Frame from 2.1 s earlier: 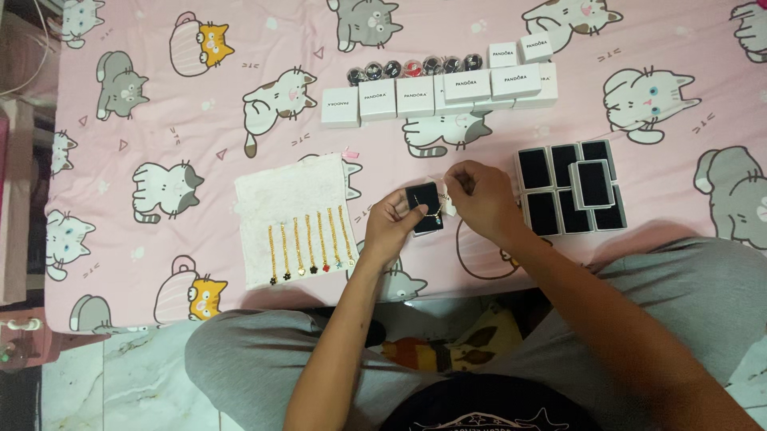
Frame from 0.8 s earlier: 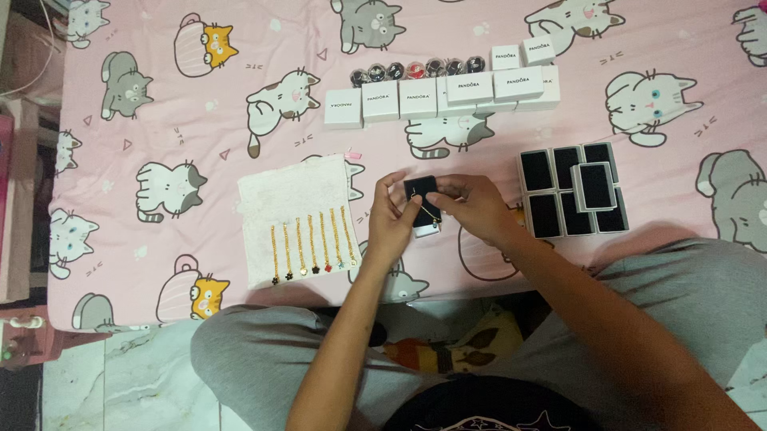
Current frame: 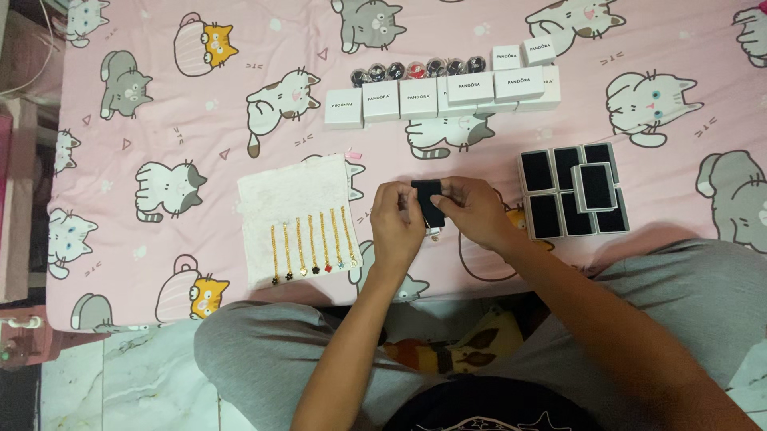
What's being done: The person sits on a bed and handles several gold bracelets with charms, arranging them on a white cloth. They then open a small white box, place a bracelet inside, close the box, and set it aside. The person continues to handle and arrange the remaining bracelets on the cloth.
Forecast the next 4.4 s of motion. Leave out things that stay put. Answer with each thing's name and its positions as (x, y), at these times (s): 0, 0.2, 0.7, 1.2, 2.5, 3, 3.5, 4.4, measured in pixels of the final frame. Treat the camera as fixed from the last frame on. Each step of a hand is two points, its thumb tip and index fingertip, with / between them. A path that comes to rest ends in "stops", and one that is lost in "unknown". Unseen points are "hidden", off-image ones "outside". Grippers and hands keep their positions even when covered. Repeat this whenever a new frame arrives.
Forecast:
black foam insert: (428, 202) (428, 204) (431, 205) (450, 176) (425, 180) (422, 182) (449, 182) (442, 190)
gold chain with pendant: (429, 229) (425, 226) (420, 220) (411, 212) hidden hidden (395, 175) (395, 175)
left hand: (414, 193)/(410, 191) (410, 189)/(407, 191) (395, 186)/(398, 192) (395, 191)/(401, 192) (361, 142)/(367, 144) (379, 156)/(383, 158) (400, 208)/(395, 209) (409, 208)/(427, 189)
right hand: (435, 201)/(432, 200) (432, 202)/(436, 205) (436, 202)/(430, 197) (463, 171)/(456, 169) (433, 170)/(418, 167) (431, 173)/(438, 176) (460, 177)/(458, 179) (454, 196)/(451, 166)

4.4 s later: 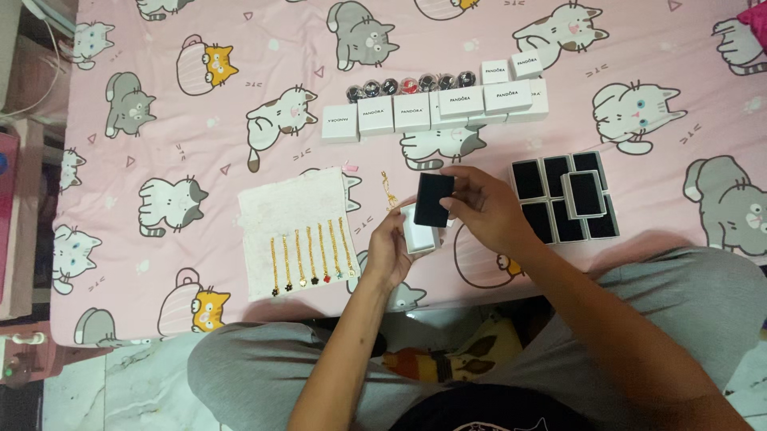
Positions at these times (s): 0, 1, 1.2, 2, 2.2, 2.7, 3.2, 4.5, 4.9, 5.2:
black foam insert: (434, 200) (428, 214) (428, 216) (430, 222) (424, 213) (423, 220) (401, 214) (420, 209) stops
small white box base: (418, 230) (430, 215) (429, 216) (432, 221) (427, 214) (427, 219) (403, 213) (425, 206) stops
left hand: (402, 218)/(419, 199) (402, 204)/(422, 192) (403, 203)/(427, 195) (428, 232)/(417, 198) (424, 228)/(409, 193) (417, 226)/(410, 202) (388, 223)/(382, 204) (434, 236)/(401, 179) (434, 239)/(408, 178) (432, 240)/(407, 179)
right hand: (445, 205)/(442, 176) (439, 209)/(428, 186) (434, 212)/(425, 188) (435, 204)/(437, 192) (435, 222)/(432, 187) (431, 216)/(434, 192) (439, 220)/(441, 200) (447, 206)/(430, 189) (448, 208)/(423, 194) (447, 210)/(419, 194)

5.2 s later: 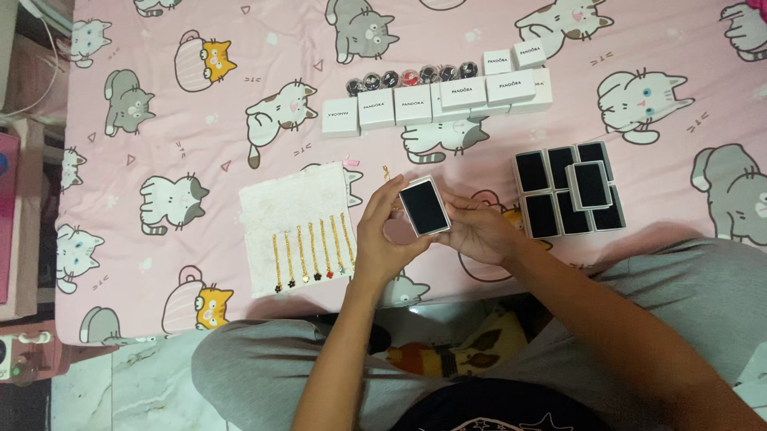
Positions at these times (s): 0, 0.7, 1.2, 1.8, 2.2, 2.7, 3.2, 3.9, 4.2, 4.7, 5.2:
black foam insert: (424, 207) (433, 212) (422, 203) (509, 189) (597, 181) (609, 182) (610, 186) stops
small white box base: (424, 207) (429, 214) (422, 204) (509, 189) (597, 181) (609, 182) (610, 186) stops
white Pandora box lid: (427, 202) (420, 220) (415, 209) hidden hidden hidden hidden hidden hidden hidden hidden
white box with black insert: (590, 186) (590, 186) (590, 186) (590, 186) (599, 171) (603, 176) (601, 185) (609, 187) stops
left hand: (433, 237)/(407, 176) (417, 214)/(398, 179) (399, 202)/(406, 188) (495, 227)/(468, 165) (551, 220)/(533, 163) (558, 222)/(551, 166) (561, 230)/(552, 170) (567, 233)/(551, 164) (567, 232)/(551, 165) (562, 230)/(554, 166) (564, 227)/(560, 164)
right hand: (448, 207)/(419, 190) (441, 194)/(415, 208) (438, 198)/(420, 211) (497, 188)/(484, 171) (585, 175)/(560, 178) (597, 213)/(605, 181) (605, 212)/(600, 206) (614, 218)/(608, 202) (611, 216)/(607, 211) stops

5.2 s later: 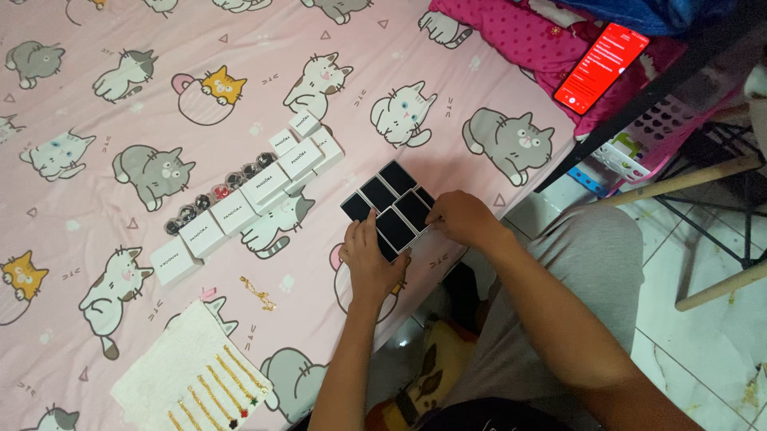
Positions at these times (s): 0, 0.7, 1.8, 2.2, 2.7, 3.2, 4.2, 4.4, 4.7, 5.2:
black foam insert: (394, 229) (365, 254) (303, 344) stops
gold chain with pendant: (258, 293) (258, 293) (261, 295) (269, 290) (281, 283) (295, 313) (309, 319) (309, 318) stops
small white box base: (394, 229) (365, 254) (303, 344) stops
white box with black insert: (413, 210) (397, 220) (348, 304) stops
left hand: (409, 254)/(372, 210) (397, 260)/(360, 220) (253, 315)/(238, 309) (249, 303)/(249, 301) (255, 306)/(257, 294) (260, 337)/(272, 330) (293, 342)/(272, 330) (292, 339)/(268, 324) (291, 338)/(259, 320) (293, 337)/(262, 318)
right hand: (435, 225)/(432, 223) (400, 238)/(394, 222) (311, 330)/(297, 312) (312, 327)/(295, 312) (279, 293)/(251, 294) (277, 301)/(268, 339) (292, 334)/(297, 340) (297, 324)/(283, 326) (289, 323)/(285, 319) (296, 315)/(293, 308)

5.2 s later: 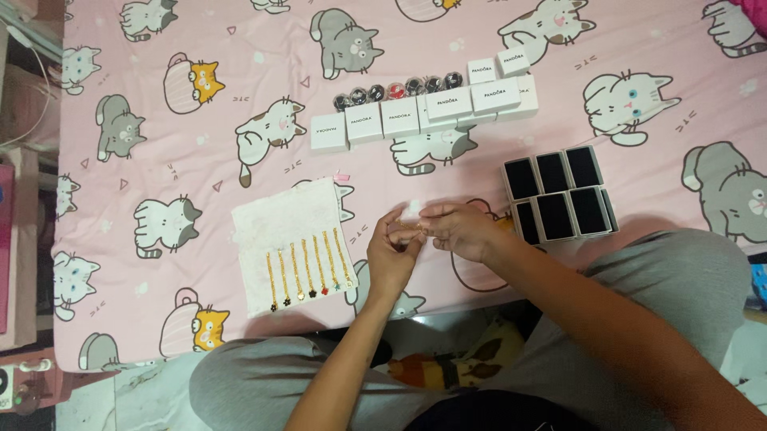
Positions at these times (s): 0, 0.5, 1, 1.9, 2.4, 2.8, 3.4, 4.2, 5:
gold chain with pendant: (419, 229) (424, 207) (427, 190) (430, 202) (427, 202) (426, 195) (431, 194) (431, 193) (435, 207)
left hand: (424, 235)/(404, 206) (423, 242)/(409, 217) (421, 244)/(402, 224) (430, 254)/(432, 244) (414, 247)/(431, 231) (410, 238)/(422, 211) (407, 218)/(422, 202) (403, 199)/(428, 190) (391, 176)/(427, 171)
right hand: (428, 221)/(426, 215) (438, 171)/(436, 166) (440, 121)/(440, 110) (434, 145)/(430, 143) (442, 239)/(442, 245) (434, 241)/(429, 232) (442, 210)/(432, 221) (442, 211)/(436, 215) (444, 228)/(435, 229)

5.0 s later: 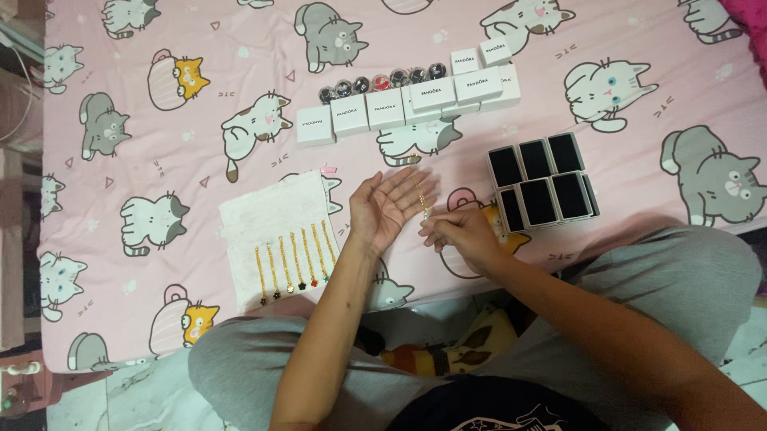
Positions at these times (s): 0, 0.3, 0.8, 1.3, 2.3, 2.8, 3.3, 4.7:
gold chain with pendant: (423, 204) (416, 196) (419, 207) (415, 202) (413, 189) (409, 200) (412, 200) (416, 216)
left hand: (379, 173)/(414, 168) (373, 172)/(411, 170) (373, 170)/(412, 167) (368, 165)/(406, 163) (371, 162)/(410, 161) (360, 160)/(399, 158) stops
right hand: (433, 224)/(425, 226) (451, 185)/(430, 194) (430, 200)/(418, 208) (427, 238)/(420, 238) (426, 214)/(417, 210) (428, 236)/(421, 236) (440, 175)/(413, 199) (421, 231)/(414, 233)

